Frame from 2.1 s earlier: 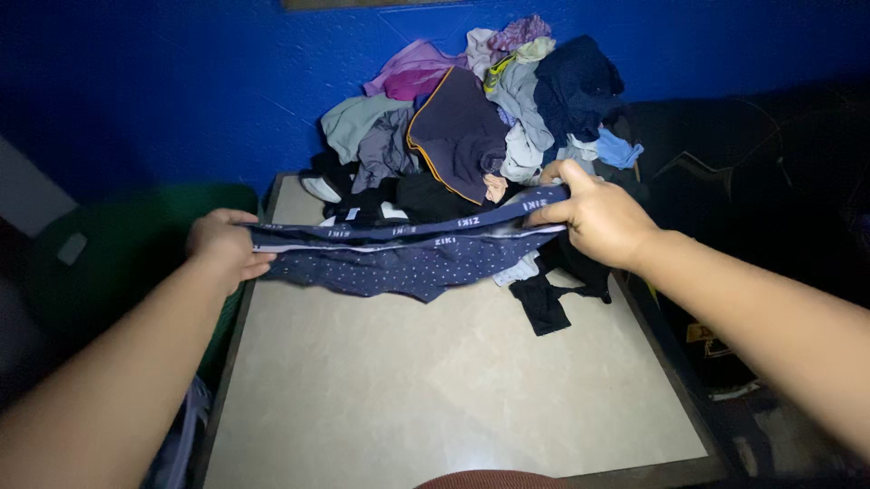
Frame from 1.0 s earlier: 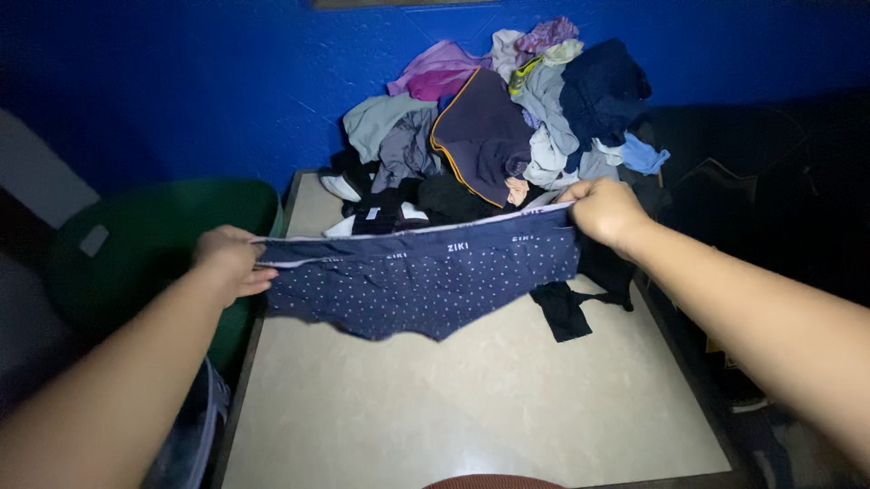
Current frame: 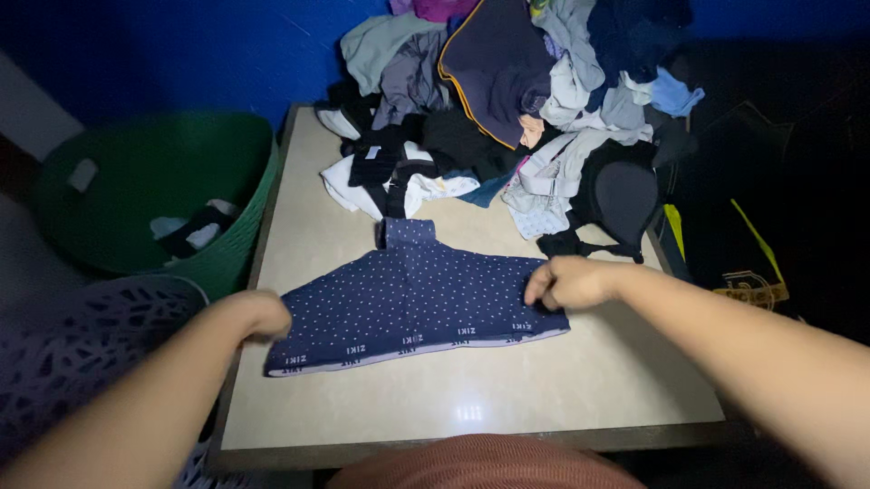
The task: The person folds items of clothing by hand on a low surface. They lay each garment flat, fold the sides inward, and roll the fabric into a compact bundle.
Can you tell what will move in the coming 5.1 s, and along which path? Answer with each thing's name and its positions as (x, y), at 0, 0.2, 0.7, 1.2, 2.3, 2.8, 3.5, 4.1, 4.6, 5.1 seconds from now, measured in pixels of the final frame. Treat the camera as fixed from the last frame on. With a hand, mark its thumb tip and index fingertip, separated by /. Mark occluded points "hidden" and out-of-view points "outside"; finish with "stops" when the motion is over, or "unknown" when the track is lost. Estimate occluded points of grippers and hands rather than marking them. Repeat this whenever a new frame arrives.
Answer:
navy polka-dot underwear: (413, 302) (412, 314) (414, 333) (417, 344) (412, 342) (420, 327) (412, 329) (414, 299) (457, 255) (479, 262)
left hand: (282, 324)/(282, 325) (322, 289)/(316, 284) (395, 254)/(395, 272) (400, 282)/(399, 270) (346, 318)/(347, 299) (406, 348)/(402, 310) (372, 398)/(354, 323) (308, 367)/(324, 316) (288, 250)/(294, 234) (381, 268)/(377, 237)
right hand: (551, 307)/(530, 305) (527, 283)/(514, 281) (445, 262)/(444, 271) (425, 280)/(423, 284) (492, 301)/(477, 282) (472, 331)/(454, 288) (512, 372)/(478, 299) (552, 278)/(537, 270) (595, 178)/(580, 171) (614, 211)/(596, 203)

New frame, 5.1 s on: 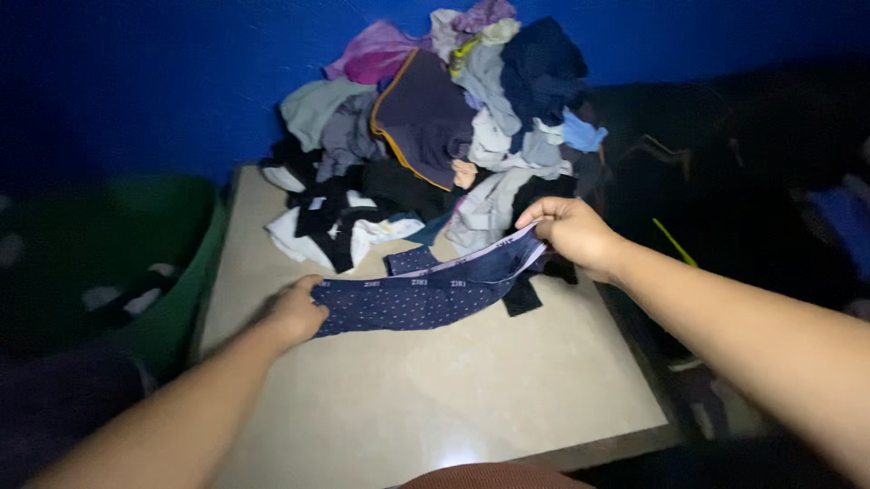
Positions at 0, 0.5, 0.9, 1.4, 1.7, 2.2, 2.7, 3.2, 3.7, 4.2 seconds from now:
navy polka-dot underwear: (424, 295) (427, 303) (422, 293) (379, 222) (371, 232) (373, 231) (405, 268) (455, 291) (439, 253) (422, 270)
left hand: (324, 312)/(320, 280) (327, 296)/(318, 271) (320, 287)/(315, 282) (225, 194)/(218, 187) (200, 184)/(192, 187) (213, 180)/(203, 183) (382, 191)/(387, 192) (400, 261)/(426, 235) (360, 262)/(358, 247) (272, 272)/(281, 261)
right hand: (537, 234)/(519, 228) (551, 245)/(535, 242) (556, 225)/(541, 224) (531, 179)/(524, 165) (521, 185)/(517, 178) (529, 176)/(524, 173) (424, 221)/(420, 203) (459, 238)/(440, 217) (525, 165)/(514, 163) (554, 193)/(549, 181)

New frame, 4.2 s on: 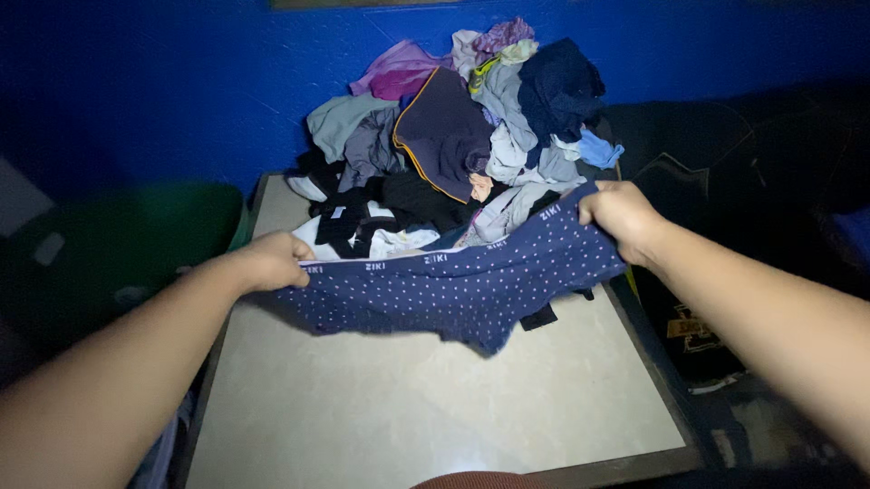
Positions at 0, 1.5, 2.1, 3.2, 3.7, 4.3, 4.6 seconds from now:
navy polka-dot underwear: (449, 288) (423, 363) (414, 374) (417, 388) (418, 385) (416, 385) (407, 378)
left hand: (304, 284)/(313, 273) (323, 371)/(322, 334) (260, 374)/(270, 380) (396, 350)/(405, 328) (414, 371)/(423, 340) (408, 387)/(405, 339) (388, 383)/(394, 357)
right hand: (582, 217)/(576, 206) (521, 345)/(512, 322) (526, 353)/(539, 357) (445, 331)/(432, 321) (444, 359)/(419, 334) (446, 381)/(435, 336) (446, 387)/(431, 368)

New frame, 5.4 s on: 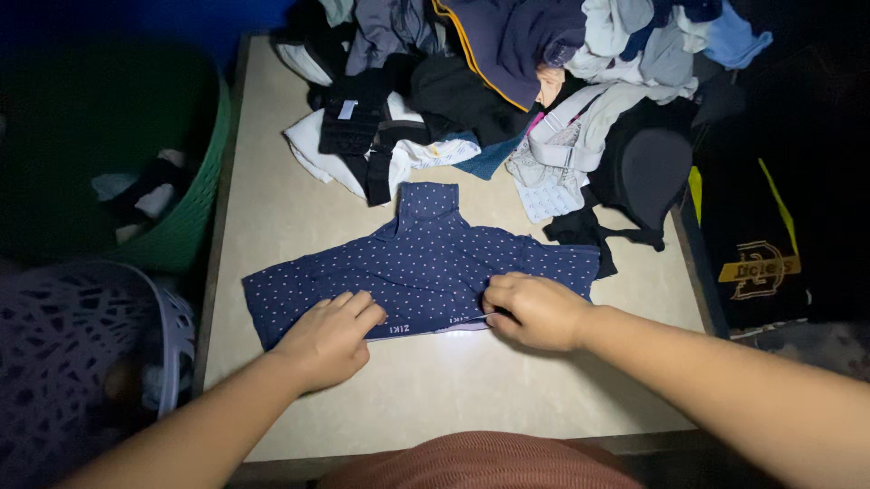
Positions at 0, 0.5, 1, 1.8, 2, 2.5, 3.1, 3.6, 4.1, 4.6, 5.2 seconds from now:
navy polka-dot underwear: (427, 274) (431, 279) (431, 287) (423, 283) (420, 282) (419, 274) (416, 276) (418, 271) (423, 261) (421, 251) (423, 268)
left hand: (357, 344)/(377, 322) (361, 351)/(375, 332) (380, 338)/(376, 284) (372, 315)/(367, 264) (419, 308)/(421, 262) (434, 342)/(447, 288) (302, 366)/(325, 333) (280, 349)/(291, 345) (279, 361)/(277, 330) (270, 306)/(264, 309) (326, 339)/(342, 321)
right hand: (492, 323)/(495, 316) (499, 334)/(501, 324) (509, 325)/(496, 254) (560, 273)/(586, 228) (560, 278)/(591, 242) (536, 327)/(534, 294) (575, 320)/(536, 299) (569, 304)/(564, 294) (572, 274)/(571, 268) (573, 258)/(567, 259) (542, 326)/(518, 313)

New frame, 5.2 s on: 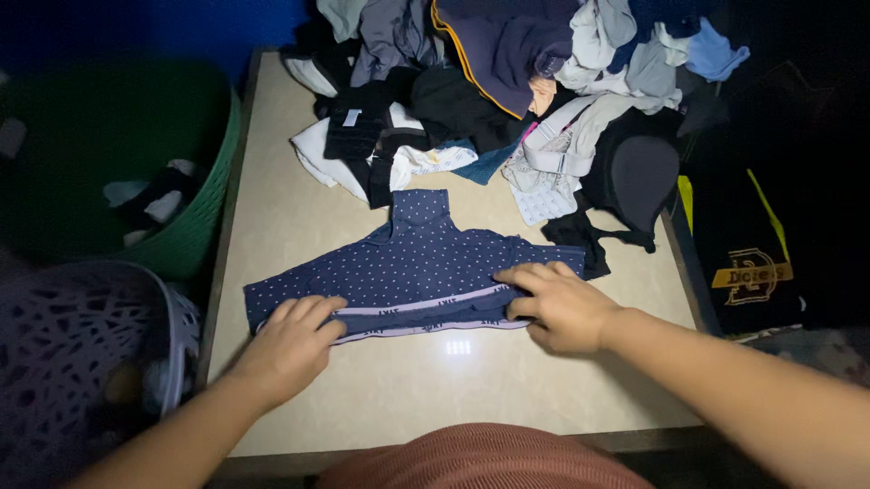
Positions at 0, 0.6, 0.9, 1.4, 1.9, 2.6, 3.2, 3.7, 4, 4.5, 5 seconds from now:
left hand: (324, 346)/(340, 329) (335, 341)/(360, 326) (355, 316)/(349, 312) (346, 272)/(345, 268) (337, 269)/(337, 269) (373, 290)/(371, 282) (348, 354)/(369, 337) (342, 346)/(359, 336) (340, 334)/(356, 325) (336, 328)/(353, 323) (319, 325)/(344, 316)
right hand: (536, 330)/(512, 318) (517, 325)/(504, 312) (507, 297)/(508, 292) (511, 265)/(507, 250) (516, 263)/(513, 250) (496, 283)/(485, 270) (507, 336)/(493, 323) (504, 335)/(499, 328) (499, 323)/(497, 316) (500, 315)/(487, 315) (517, 326)/(493, 307)

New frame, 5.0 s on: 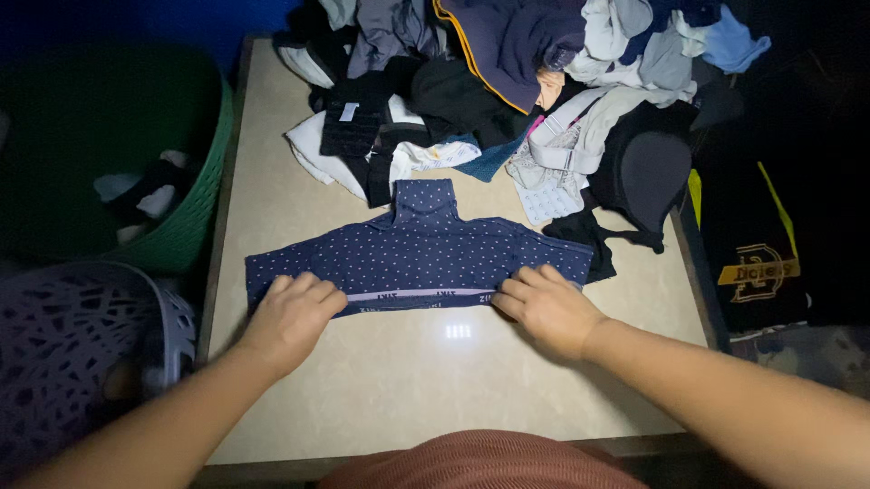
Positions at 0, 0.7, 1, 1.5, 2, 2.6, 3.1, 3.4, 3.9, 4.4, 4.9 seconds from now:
navy polka-dot underwear: (423, 261) (423, 261) (421, 260) (420, 256) (420, 253) (416, 255) (408, 254) (397, 256) (395, 258) (419, 256) (420, 256)
left hand: (315, 315)/(341, 306) (317, 320)/(330, 299) (374, 332)/(388, 313) (427, 352)/(430, 304) (456, 335)/(457, 286) (460, 333)/(462, 284) (464, 332)/(472, 290) (444, 343)/(446, 292) (398, 326)/(426, 300) (312, 305)/(330, 288) (303, 302)/(313, 289)
right hand: (519, 320)/(495, 299) (517, 306)/(510, 294) (516, 304)/(509, 294) (517, 304)/(510, 296) (561, 313)/(532, 284) (560, 292)/(553, 269) (493, 283)/(486, 254) (458, 288)/(436, 262) (468, 284)/(455, 270) (534, 296)/(519, 281) (505, 310)/(497, 300)

